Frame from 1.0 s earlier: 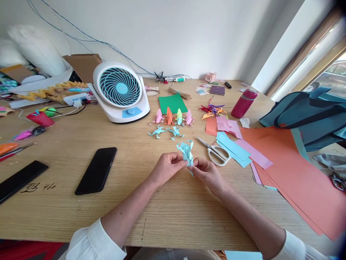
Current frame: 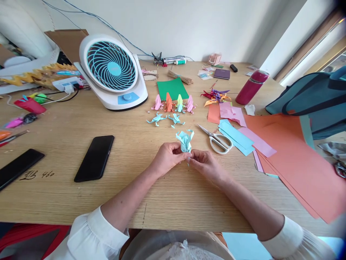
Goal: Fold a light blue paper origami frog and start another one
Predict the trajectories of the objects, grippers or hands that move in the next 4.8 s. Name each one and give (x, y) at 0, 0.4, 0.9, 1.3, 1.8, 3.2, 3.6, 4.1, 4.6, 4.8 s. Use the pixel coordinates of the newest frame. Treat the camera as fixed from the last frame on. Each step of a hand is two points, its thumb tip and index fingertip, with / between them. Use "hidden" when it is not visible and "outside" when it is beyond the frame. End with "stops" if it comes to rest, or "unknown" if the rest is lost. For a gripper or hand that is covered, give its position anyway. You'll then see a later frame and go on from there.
light blue origami frog: (185, 142) (183, 142) (181, 141) (179, 140) (180, 139) (176, 129) (172, 124) (165, 126) stops
white-handled scissors: (215, 138) (215, 138) (215, 138) (215, 138) (215, 138) (213, 137) (205, 135) (190, 164) (188, 166) (188, 166)
left hand: (192, 155)/(185, 156) (192, 154)/(185, 157) (190, 151)/(184, 154) (189, 150)/(183, 152) (190, 151)/(185, 152) (180, 143)/(178, 148) (175, 136)/(173, 140) (171, 135)/(169, 139) (172, 137)/(170, 141) (173, 138)/(170, 142)
right hand: (184, 160)/(189, 164) (184, 160)/(189, 164) (184, 159)/(192, 166) (184, 160)/(192, 168) (183, 161)/(191, 168) (218, 143)/(219, 137) (211, 143)/(210, 142) (186, 168)/(188, 177) (184, 173)/(189, 181) (184, 172)/(190, 180)

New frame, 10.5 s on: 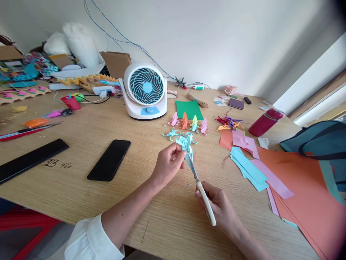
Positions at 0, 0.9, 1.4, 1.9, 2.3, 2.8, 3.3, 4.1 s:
light blue origami frog: (186, 145) (185, 147) (185, 146) (181, 142) (179, 141) (184, 146) (188, 150) (203, 171)
white-handled scissors: (198, 184) (198, 184) (198, 184) (198, 184) (200, 184) (220, 169) (226, 169) (230, 170)
left hand: (187, 152)/(183, 158) (186, 150)/(182, 157) (186, 151)/(181, 156) (182, 146)/(176, 151) (181, 143)/(176, 148) (184, 148)/(180, 151) (189, 154)/(186, 157) (205, 173)/(200, 175)
right hand: (193, 192)/(201, 203) (193, 192)/(199, 201) (192, 193)/(199, 200) (192, 194)/(200, 201) (195, 191)/(201, 201) (220, 174)/(225, 176) (228, 172)/(231, 171) (208, 173)/(208, 174)

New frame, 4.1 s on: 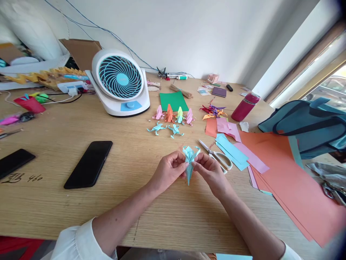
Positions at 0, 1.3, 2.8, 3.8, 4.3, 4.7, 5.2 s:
light blue origami frog: (189, 161) (191, 159) (174, 143) (174, 143) (175, 143) (181, 144) (179, 146)
left hand: (191, 164)/(186, 166) (193, 163)/(190, 168) (187, 168)/(185, 171) (185, 169)/(185, 172) (171, 138)/(170, 145) (176, 139)/(173, 144) (172, 148)/(173, 148)
right hand: (193, 163)/(193, 163) (194, 162)/(195, 163) (198, 194)/(193, 195) (197, 191)/(193, 192) (189, 159)/(185, 159) (190, 149)/(188, 146) (182, 151)/(184, 148)

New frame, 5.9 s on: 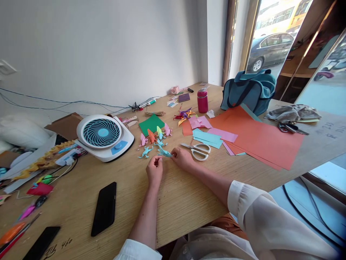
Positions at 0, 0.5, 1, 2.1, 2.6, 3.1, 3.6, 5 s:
light blue origami frog: (165, 153) (160, 153) (163, 157) (164, 153) (164, 152) (163, 150) (161, 149) (157, 151)
left hand: (161, 159)/(162, 159) (159, 155)/(161, 152) (162, 156)/(161, 157) (169, 158)/(167, 158) (170, 158)/(170, 161) (170, 158)/(169, 161) (170, 159)/(170, 163) (166, 158)/(165, 162)
right hand: (172, 158)/(171, 156) (166, 154)/(169, 159) (166, 155)/(167, 161) (168, 156)/(171, 158) (168, 156)/(172, 159) (166, 157)/(171, 159) (167, 157)/(171, 159) (166, 163)/(168, 164)

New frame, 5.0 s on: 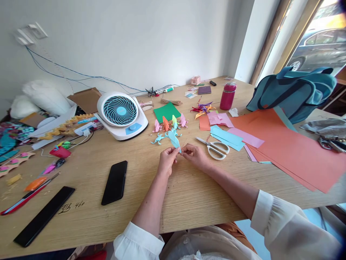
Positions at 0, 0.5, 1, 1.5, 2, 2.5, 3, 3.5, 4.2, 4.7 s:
light blue origami frog: (174, 139) (174, 139) (175, 138) (174, 140) (175, 139) (176, 139) (183, 141) (182, 139) (178, 141) (177, 145)
right hand: (180, 153)/(181, 155) (181, 152)/(180, 155) (180, 151)/(181, 155) (179, 151)/(182, 154) (180, 150)/(183, 153) (180, 151)/(182, 153) (182, 149)/(183, 152) (183, 146)/(185, 151) (183, 148)/(185, 153) (182, 148)/(183, 151)

